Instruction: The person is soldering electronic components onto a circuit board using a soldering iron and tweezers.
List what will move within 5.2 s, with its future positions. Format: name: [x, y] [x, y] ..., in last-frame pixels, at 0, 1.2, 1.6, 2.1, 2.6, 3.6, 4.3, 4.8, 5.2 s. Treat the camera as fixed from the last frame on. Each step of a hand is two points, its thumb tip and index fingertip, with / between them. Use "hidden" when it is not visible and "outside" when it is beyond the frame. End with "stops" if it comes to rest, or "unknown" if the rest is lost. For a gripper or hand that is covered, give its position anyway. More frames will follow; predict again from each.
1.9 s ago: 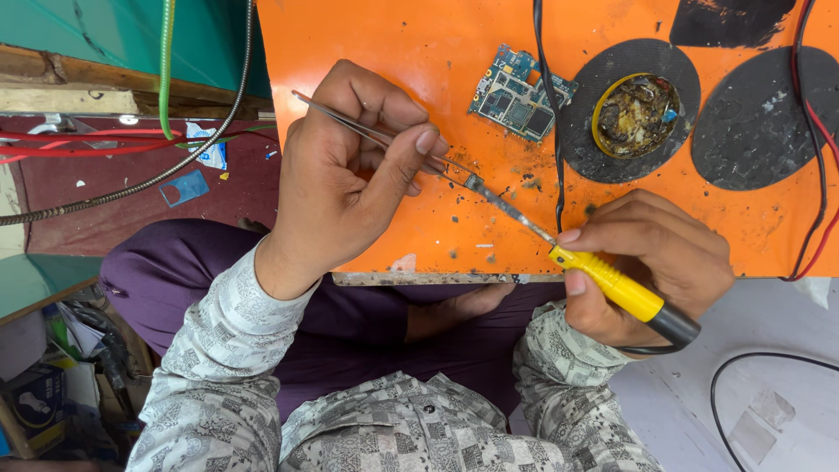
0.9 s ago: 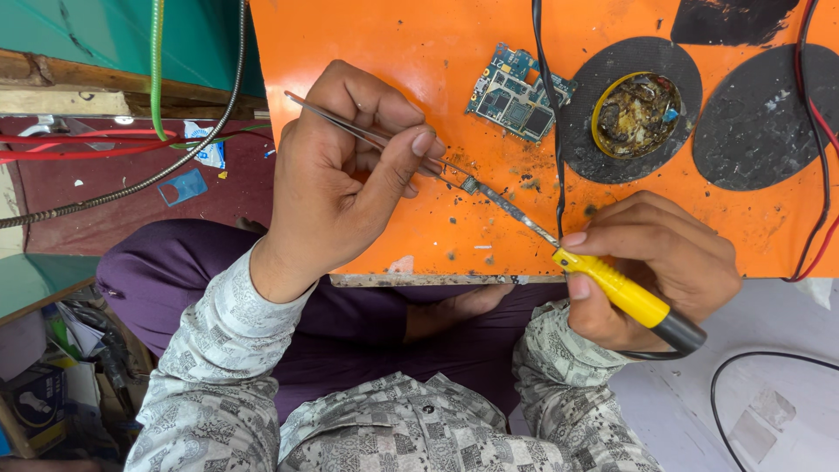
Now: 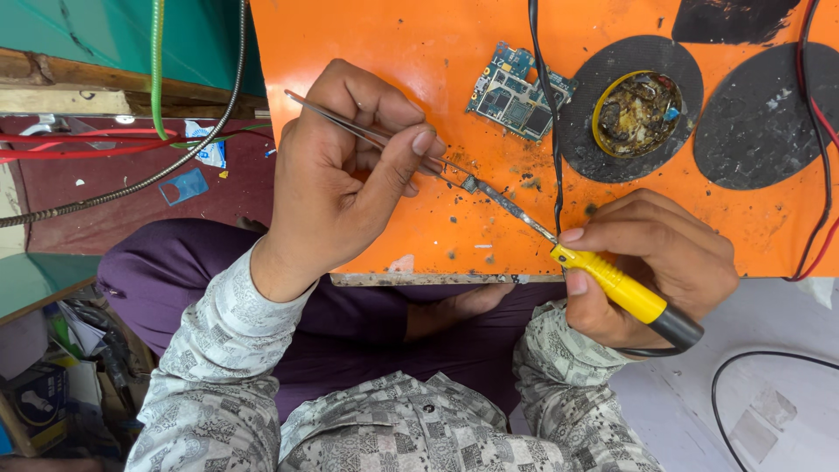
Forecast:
yellow-handled soldering iron: [607, 275] [606, 279] [608, 278] [609, 278] [609, 279] [720, 275] [703, 275] [699, 272] [675, 302]
right hand: [565, 268]/[583, 228] [566, 270]/[584, 230] [569, 272]/[585, 230] [569, 268]/[585, 230] [566, 268]/[583, 231] [731, 257]/[738, 239] [702, 251]/[707, 237] [697, 248]/[708, 231] [664, 293]/[683, 260]

